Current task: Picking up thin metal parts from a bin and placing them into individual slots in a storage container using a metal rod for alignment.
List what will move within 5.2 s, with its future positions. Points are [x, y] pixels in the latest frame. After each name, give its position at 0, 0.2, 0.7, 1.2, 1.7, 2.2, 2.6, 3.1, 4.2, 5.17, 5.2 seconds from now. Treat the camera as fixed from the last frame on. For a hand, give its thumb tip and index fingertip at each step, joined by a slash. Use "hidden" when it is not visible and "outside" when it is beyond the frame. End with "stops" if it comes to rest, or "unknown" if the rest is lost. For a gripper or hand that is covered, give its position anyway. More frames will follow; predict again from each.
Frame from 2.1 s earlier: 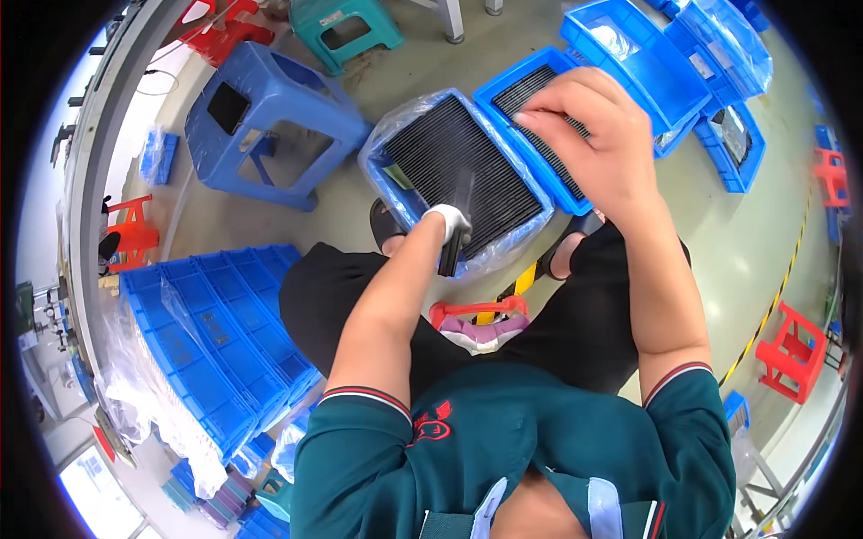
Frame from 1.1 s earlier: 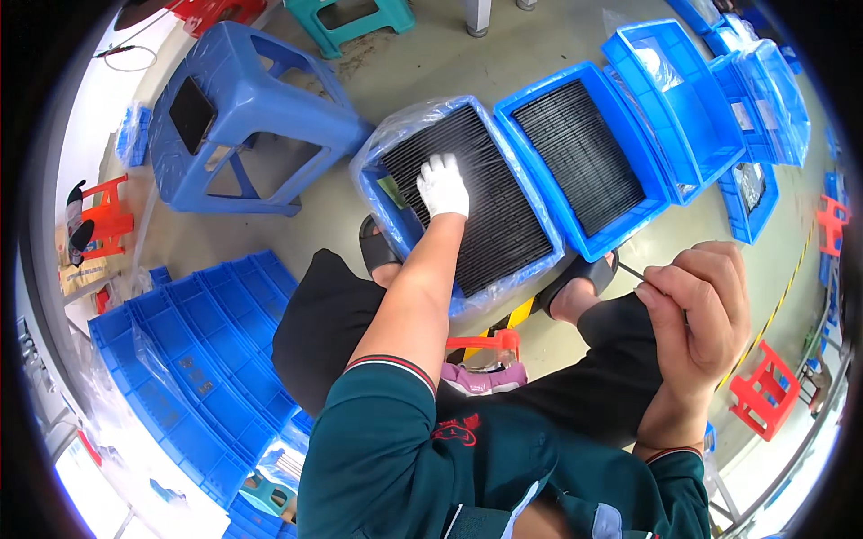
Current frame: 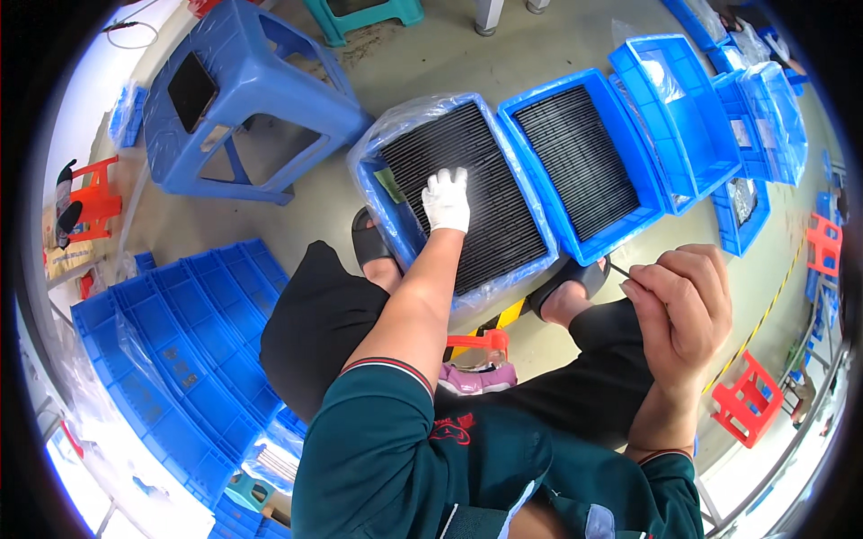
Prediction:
thin metal alignment rod: [619, 269] [620, 269] [619, 274] [616, 276] [743, 326] [698, 342] [702, 337] [701, 341] [643, 248] [620, 210] [622, 203]
bunch of thin dark metal parts: hidden hidden hidden hidden hidden hidden [546, 115] [553, 115] [495, 241] [407, 182] [396, 177]
left hand: [456, 185]/[459, 170] [451, 175]/[453, 167] [423, 168]/[397, 161] [410, 152]/[384, 166] [458, 135]/[433, 118] [549, 139]/[543, 122] [558, 120]/[551, 109] [560, 115]/[552, 110] [462, 187]/[481, 150] [418, 141]/[435, 105] [404, 134]/[419, 98]
right hand: [634, 286]/[646, 268] [636, 286]/[647, 270] [630, 283]/[640, 270] [621, 291]/[641, 278] [744, 341]/[763, 338] [698, 351]/[713, 345] [706, 343]/[714, 344] [707, 349]/[714, 350] [670, 257]/[662, 248] [642, 225]/[627, 208] [655, 214]/[640, 197]

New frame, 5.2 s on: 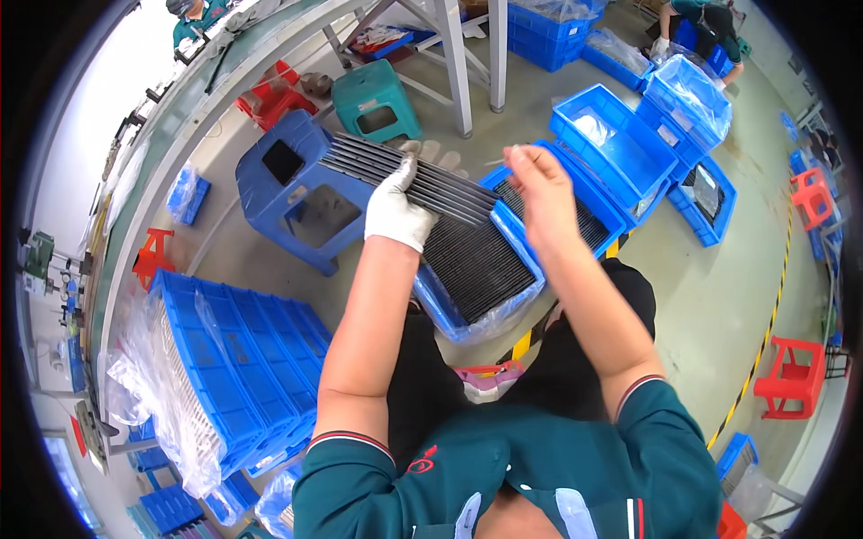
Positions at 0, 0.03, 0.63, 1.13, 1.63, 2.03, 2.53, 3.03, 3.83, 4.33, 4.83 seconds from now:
thin metal alignment rod: [498, 160] [497, 157] [466, 205] [464, 211] [474, 199] [458, 214] [450, 227] [448, 229] [447, 229] hidden hidden
bunch of thin dark metal parts: [411, 179] [407, 179] [396, 201] [404, 204] stops
left hand: [413, 159]/[419, 147] [408, 158]/[412, 146] [401, 179]/[399, 173] [405, 186]/[403, 177] [408, 188]/[407, 181] stops
right hand: [509, 161]/[503, 160] [512, 153]/[507, 153] [474, 193]/[477, 191] [470, 202]/[472, 196] [474, 194]/[479, 193] [466, 210]/[469, 203] [460, 222]/[459, 217] [458, 222]/[465, 217] [456, 221]/[461, 216] [454, 234]/[455, 230] [463, 233]/[457, 229]

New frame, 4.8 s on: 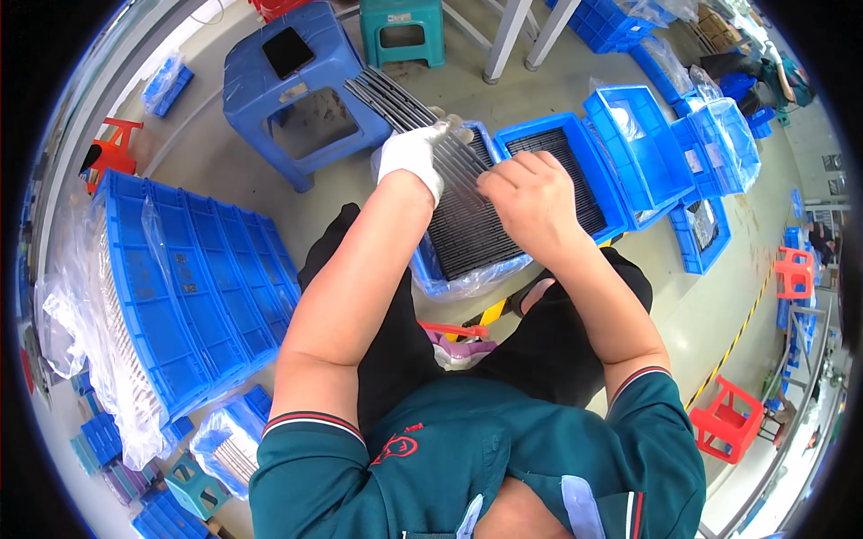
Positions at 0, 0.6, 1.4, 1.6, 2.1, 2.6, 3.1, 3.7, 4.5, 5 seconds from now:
thin metal alignment rod: hidden [478, 178] [489, 165] [490, 163] [487, 173] [487, 160] [484, 169] [484, 162] [477, 176] [473, 184]
left hand: [439, 121]/[436, 115] [427, 111]/[420, 103] [427, 114]/[425, 106] [427, 112]/[424, 104] [431, 115]/[431, 103] [428, 115]/[429, 100] [427, 115]/[431, 94] [425, 122]/[427, 102] [428, 121]/[419, 109] [428, 112]/[419, 107]
right hand: [496, 190]/[493, 185] [492, 180]/[492, 174] [502, 164]/[507, 157] [503, 164]/[506, 158] [502, 173]/[502, 164] [500, 166]/[503, 159] [499, 171]/[501, 164] [497, 170]/[501, 163] [482, 188]/[481, 185] [487, 181]/[490, 176]

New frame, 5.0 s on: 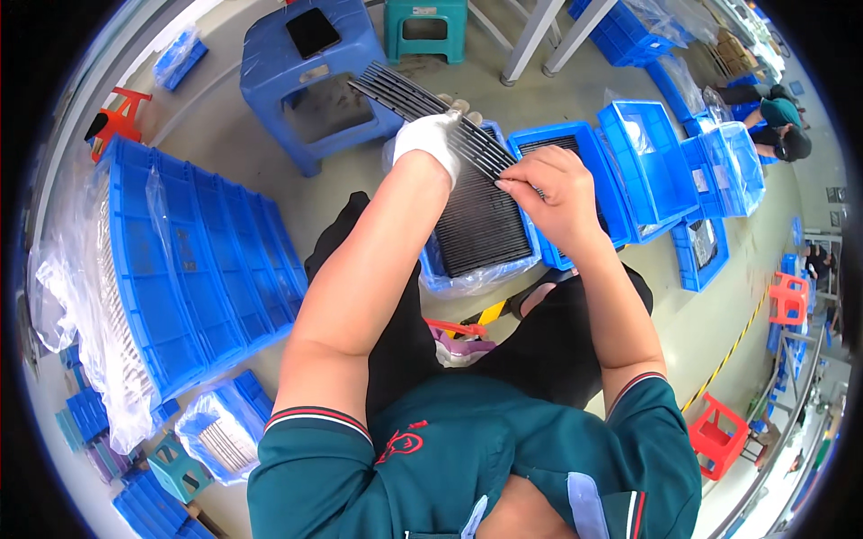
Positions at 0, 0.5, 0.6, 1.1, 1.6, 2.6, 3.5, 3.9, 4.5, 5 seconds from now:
thin metal alignment rod: [495, 183] [490, 180] [489, 180] [498, 173] [530, 170] [596, 167] [619, 198] [615, 198] [611, 197] [619, 198]
bunch of thin dark metal parts: [436, 123] [428, 118] [428, 116] [433, 116] [437, 118] [431, 248] hidden hidden hidden hidden
left hand: [453, 108]/[444, 101] [449, 102]/[439, 96] [448, 101]/[438, 95] [456, 107]/[443, 97] [459, 108]/[448, 100] [447, 255]/[445, 259] [469, 206]/[466, 188] [467, 203]/[471, 192] [470, 209]/[468, 193] [436, 181]/[412, 188]
right hand: [508, 182]/[512, 177] [500, 184]/[503, 179] [500, 184]/[502, 178] [506, 177]/[509, 172] [500, 183]/[503, 181] [611, 178]/[616, 172] [629, 213]/[635, 197] [622, 212]/[629, 196] [618, 209]/[625, 194] [627, 211]/[634, 198]

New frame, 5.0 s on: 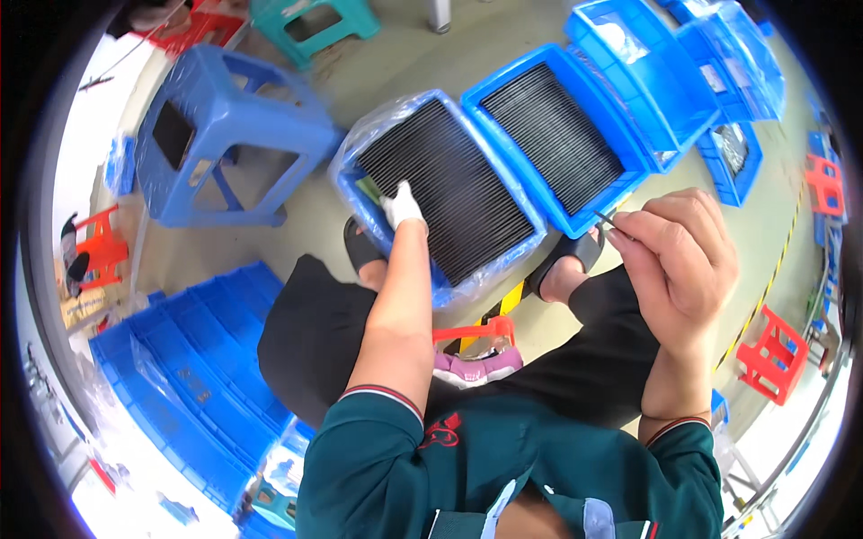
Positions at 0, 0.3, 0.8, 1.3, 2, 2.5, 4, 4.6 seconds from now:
thin metal alignment rod: [604, 218] [711, 220] [740, 259] [736, 252] [728, 249] [724, 264] [537, 135] [524, 119]
bunch of thin dark metal parts: hidden hidden hidden hidden [518, 100] [506, 94] [399, 160] [389, 154]
left hand: [403, 180]/[384, 194] [422, 160]/[392, 153] [510, 110]/[500, 90] [517, 113]/[513, 105] [521, 101]/[514, 96] [530, 115]/[527, 117] [379, 132]/[401, 102] [396, 114]/[408, 88]
right hand: [622, 235]/[629, 218] [715, 235]/[733, 225] [742, 269]/[757, 263] [744, 260]/[751, 254] [737, 259]/[746, 247] [726, 273]/[742, 259] [574, 132]/[565, 125] [571, 117]/[552, 110]

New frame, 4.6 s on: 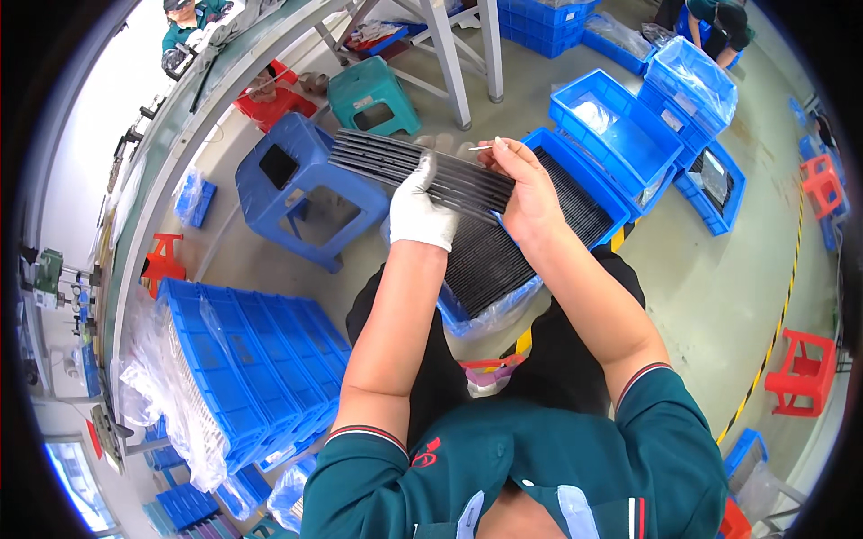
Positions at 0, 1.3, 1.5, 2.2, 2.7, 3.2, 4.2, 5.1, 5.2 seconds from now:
thin metal alignment rod: [480, 148] [441, 223] [445, 218] [450, 218] [446, 215] [448, 217] [450, 208] [440, 227] [440, 223]
bunch of thin dark metal parts: [421, 172] [383, 204] [388, 205] [393, 204] [398, 207] [398, 213] [393, 209] [388, 202] [385, 202]
left hand: [424, 152]/[430, 142] [394, 190]/[391, 180] [396, 190]/[399, 181] [401, 189]/[408, 180] [402, 191]/[404, 185] [392, 191]/[397, 176] [399, 193]/[401, 184] [398, 189]/[398, 179] [397, 189]/[398, 177]
right hand: [500, 142]/[494, 143] [453, 216]/[452, 211] [456, 215]/[456, 209] [458, 212]/[460, 207] [460, 212]/[461, 206] [458, 213]/[461, 206] [460, 200]/[462, 194] [450, 222]/[451, 216] [450, 218]/[452, 212]

